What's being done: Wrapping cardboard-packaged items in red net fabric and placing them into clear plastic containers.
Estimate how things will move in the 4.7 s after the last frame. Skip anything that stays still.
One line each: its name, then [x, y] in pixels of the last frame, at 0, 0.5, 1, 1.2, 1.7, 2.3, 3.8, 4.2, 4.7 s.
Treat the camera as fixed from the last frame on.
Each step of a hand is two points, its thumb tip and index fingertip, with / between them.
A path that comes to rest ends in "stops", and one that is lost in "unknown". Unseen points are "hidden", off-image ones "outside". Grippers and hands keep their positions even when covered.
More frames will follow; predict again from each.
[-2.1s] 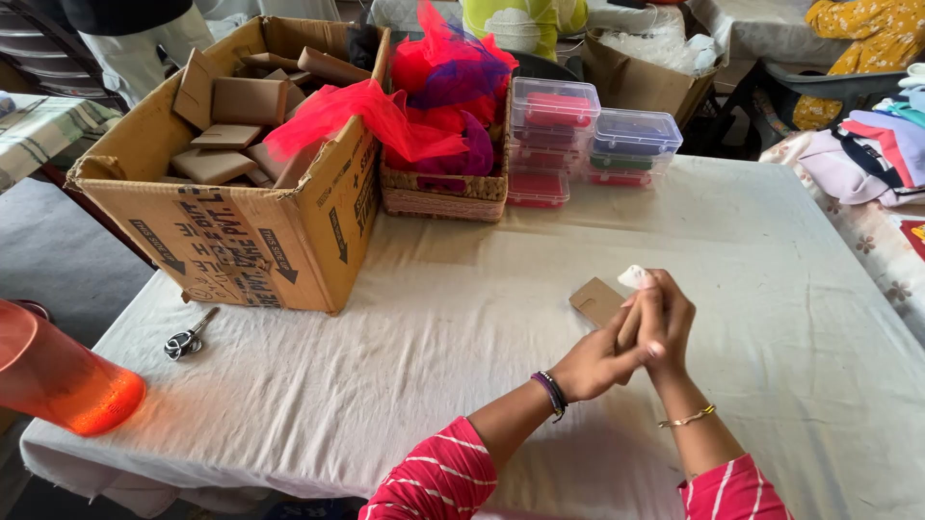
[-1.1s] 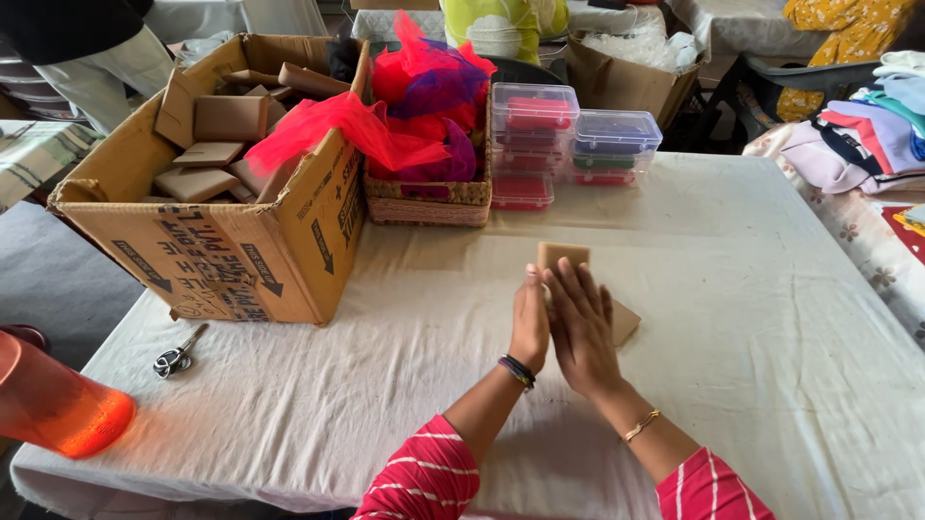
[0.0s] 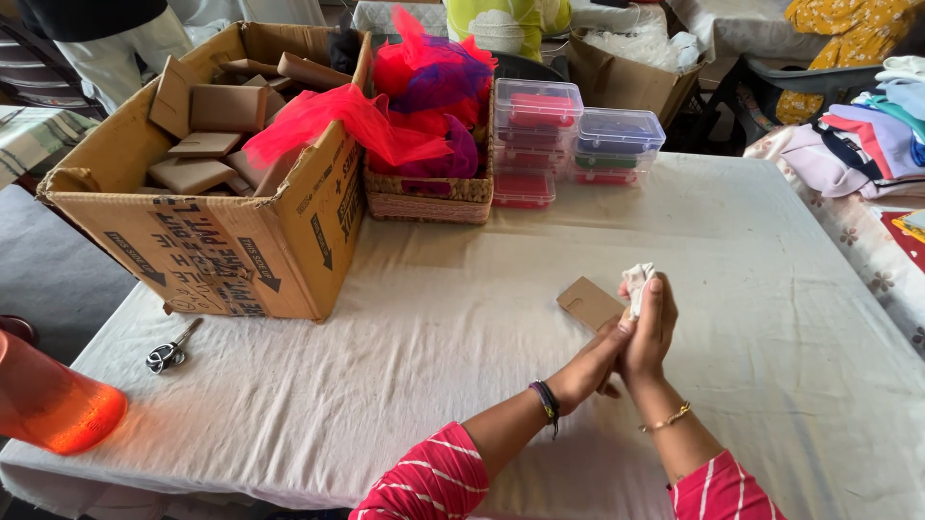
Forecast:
brown cardboard packet: [613, 354] [537, 281] [605, 327] [588, 317] [536, 291] [559, 318] [559, 306] [565, 308] [573, 306]
brown cardboard packet: [593, 306] [593, 306] [593, 306] [593, 306] [627, 287] [628, 289] [594, 297] [600, 302] [607, 303]
small white cloth: [637, 285] [530, 302] [624, 270] [667, 268] [662, 302] stops
left hand: [624, 320]/[630, 311] [508, 266]/[559, 269] [624, 324]/[618, 288] [604, 308]/[601, 278] [511, 258]/[541, 265] [541, 265]/[580, 278] [564, 276]/[550, 253] [566, 278]/[564, 266] [572, 287]/[578, 297]
right hand: [659, 282]/[628, 287] [547, 325]/[534, 291] [627, 271]/[607, 285] [660, 261]/[661, 285] [581, 318]/[601, 283] [577, 318]/[575, 300] [549, 368]/[562, 259] [549, 367]/[565, 260] [556, 359]/[578, 260]

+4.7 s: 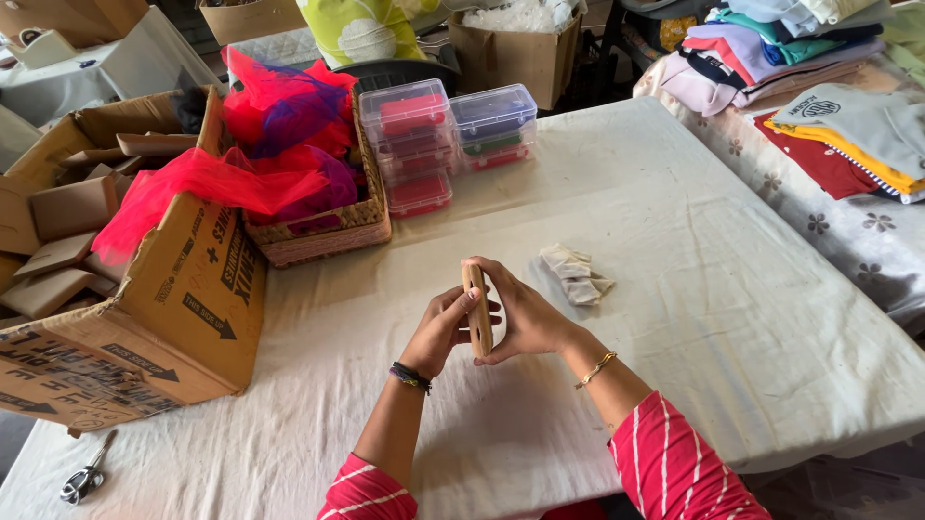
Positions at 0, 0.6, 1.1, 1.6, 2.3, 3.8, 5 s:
brown cardboard packet: [473, 311] [501, 302] [535, 274] [533, 274] [512, 285] stops
brown cardboard packet: [481, 309] [508, 295] [543, 267] [538, 265] [510, 277] stops
small white cloth: [575, 274] [562, 271] [574, 254] [573, 251] [571, 262] [340, 284] [269, 265]
red net fabric: [202, 188] [202, 188] [202, 188] [202, 188] [202, 188] [436, 347] [513, 293]
left hand: [473, 289]/[490, 293] [513, 312]/[487, 287] [528, 295]/[512, 256] [527, 295]/[508, 256] [525, 270]/[499, 227] [363, 283]/[354, 265] [477, 305]/[471, 276]
right hand: [477, 365]/[468, 261] [556, 305]/[554, 260] [568, 257]/[565, 245] [559, 251]/[563, 244] [558, 263]/[564, 249] [438, 388]/[416, 346] [503, 255]/[495, 237]

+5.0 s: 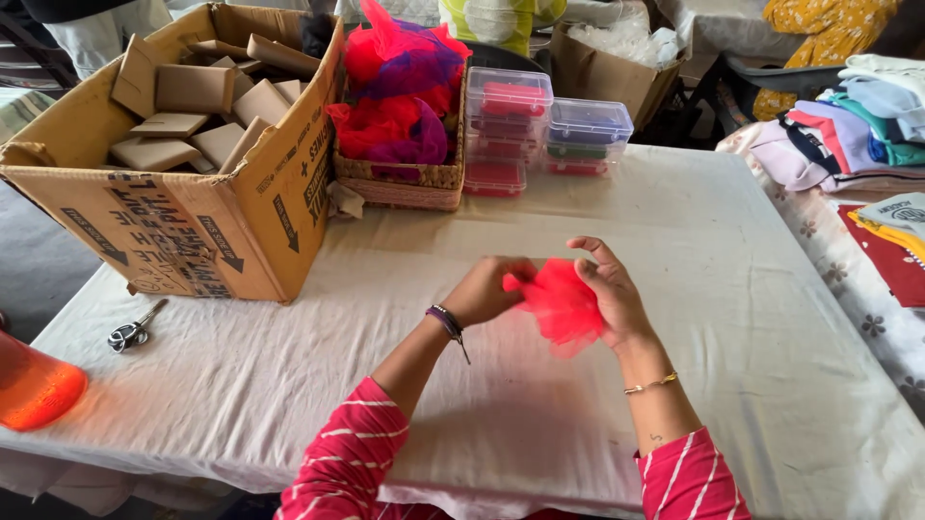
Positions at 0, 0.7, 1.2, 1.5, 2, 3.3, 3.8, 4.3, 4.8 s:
brown cardboard packet: [575, 292] [575, 292] [575, 292] [575, 292] [575, 292] [575, 292] [582, 284] [605, 292] [660, 261]
brown cardboard packet: [575, 284] [575, 284] [575, 284] [575, 284] [575, 284] [575, 284] [582, 276] [605, 283] [667, 260]
red net fabric: [561, 303] [546, 297] [542, 279] [525, 277] [536, 266] [461, 285] [462, 291] [466, 291] [545, 297]
left hand: [531, 301]/[534, 273] [527, 299]/[522, 291] [474, 280]/[471, 273] [456, 251]/[454, 241] [443, 230]/[442, 226] [504, 221]/[501, 214] [524, 272]/[509, 249] [520, 280]/[512, 265] [617, 324]/[612, 293]
right hand: [579, 262]/[572, 243] [536, 306]/[551, 279] [616, 280]/[609, 269] [600, 283]/[595, 275] [623, 268]/[623, 259] [574, 308]/[599, 253] [564, 306]/[591, 260] [588, 315]/[606, 269] [643, 280]/[644, 255]

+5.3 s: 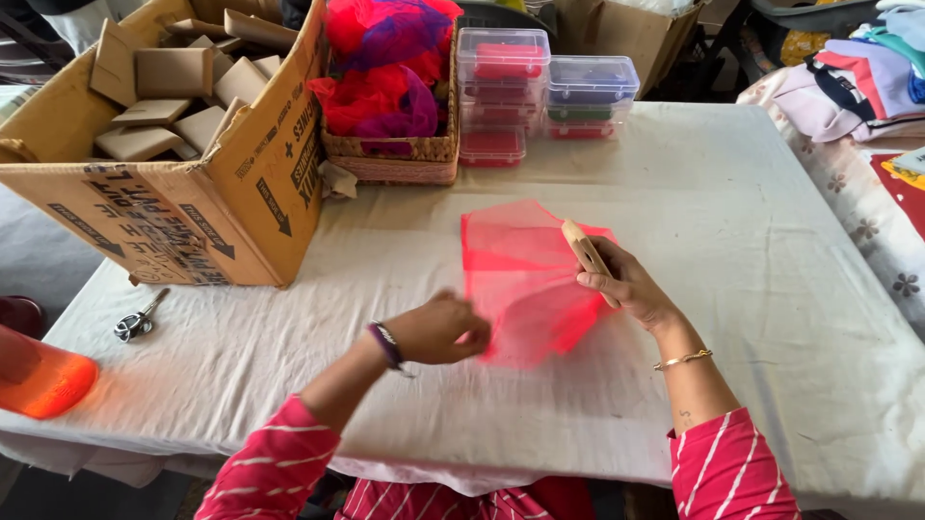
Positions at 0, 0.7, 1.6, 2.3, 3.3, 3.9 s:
brown cardboard packet: [587, 264] [607, 246] [615, 243] [580, 271] [592, 257] [581, 267]
brown cardboard packet: [596, 261] [616, 244] [624, 242] [586, 266] [598, 254] [587, 262]
red net fabric: [532, 282] [505, 286] [503, 267] [503, 291] [531, 303] [533, 294]
left hand: [475, 349]/[480, 341] [465, 178]/[471, 164] [556, 302]/[562, 294] [496, 292]/[498, 281] [534, 314]/[540, 311] [570, 232]/[581, 197]
right hand: [580, 278]/[573, 250] [596, 257]/[592, 236] [603, 246]/[601, 232] [570, 304]/[570, 250] [577, 270]/[578, 239] [588, 304]/[568, 247]

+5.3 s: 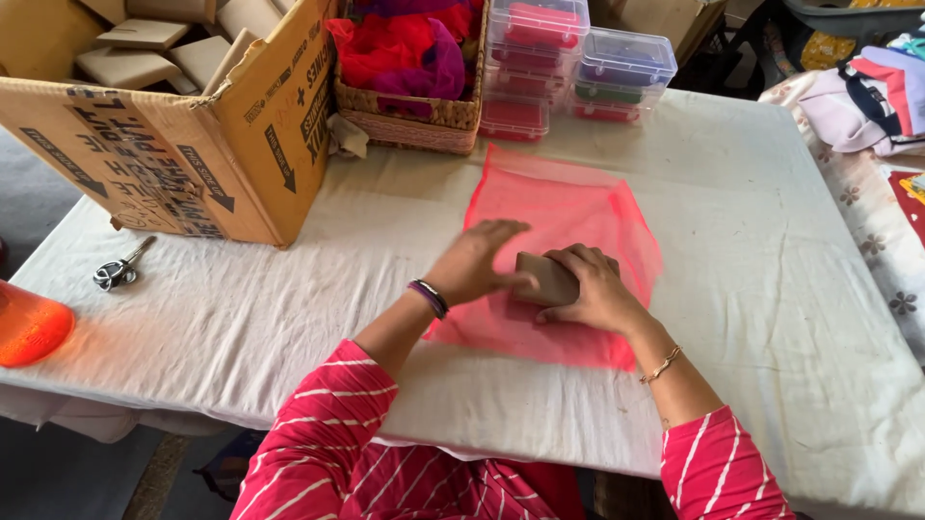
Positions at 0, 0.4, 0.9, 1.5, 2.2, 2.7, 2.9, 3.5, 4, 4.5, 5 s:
red net fabric: [549, 257] [549, 257] [549, 257] [560, 262] [561, 243] [554, 237] [551, 239] [558, 239] stops
left hand: [529, 282]/[528, 225] [527, 308]/[535, 247] [533, 306]/[539, 243] [525, 383]/[531, 340] [510, 232]/[517, 224] [498, 214]/[479, 194] [478, 306]/[483, 228] [485, 290]/[480, 226] [461, 240]/[466, 235] [471, 246]/[471, 255] [439, 244]/[439, 227]
right hand: [538, 324]/[549, 256] [576, 325]/[580, 265] [583, 317]/[584, 256] [620, 348]/[599, 341] [620, 354]/[600, 267] [637, 269]/[633, 257] [631, 317]/[631, 262] [653, 273]/[643, 268] [638, 269]/[634, 271] [632, 286]/[632, 262] [643, 272]/[655, 251]

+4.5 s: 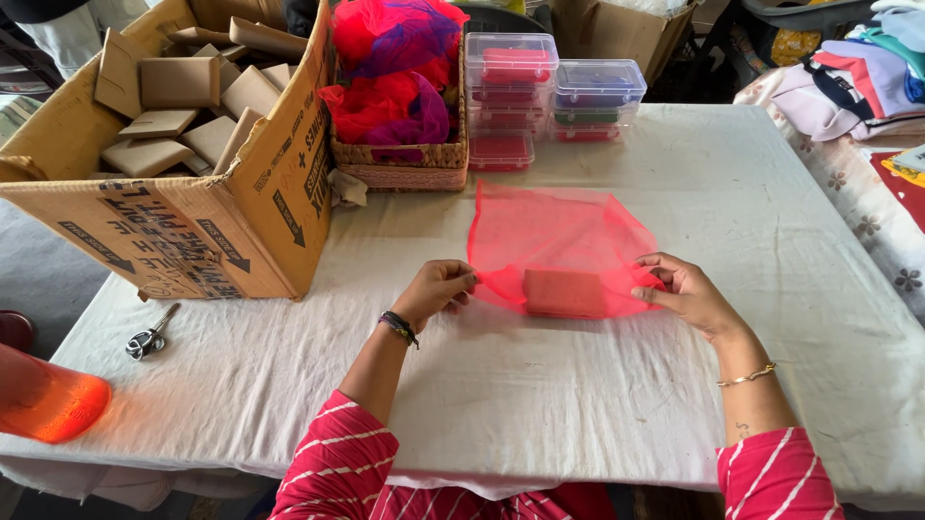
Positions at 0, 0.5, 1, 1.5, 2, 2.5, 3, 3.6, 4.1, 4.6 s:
brown cardboard packet: [564, 298] [564, 298] [566, 298] [561, 289] [559, 266] [558, 260] [558, 273] [550, 267] [552, 269] [557, 270]
brown cardboard packet: [564, 290] [564, 290] [567, 290] [562, 283] [559, 263] [558, 264] [558, 276] [551, 262] [552, 264] [558, 266]
left hand: [474, 275]/[475, 283] [444, 276]/[441, 261] [547, 333]/[545, 276] [528, 299]/[526, 276] [502, 265]/[499, 260] [449, 238]/[445, 210] [551, 297]/[545, 252] [531, 258]/[504, 271] [542, 299]/[538, 246] [530, 275]/[531, 250]
right hand: [635, 291]/[632, 269] [644, 277]/[653, 254] [575, 325]/[572, 278] [596, 299]/[598, 277] [608, 268]/[612, 242] [660, 241]/[685, 217] [563, 293]/[565, 250] [588, 260]/[594, 246] [632, 266]/[639, 246] [576, 277]/[576, 253]

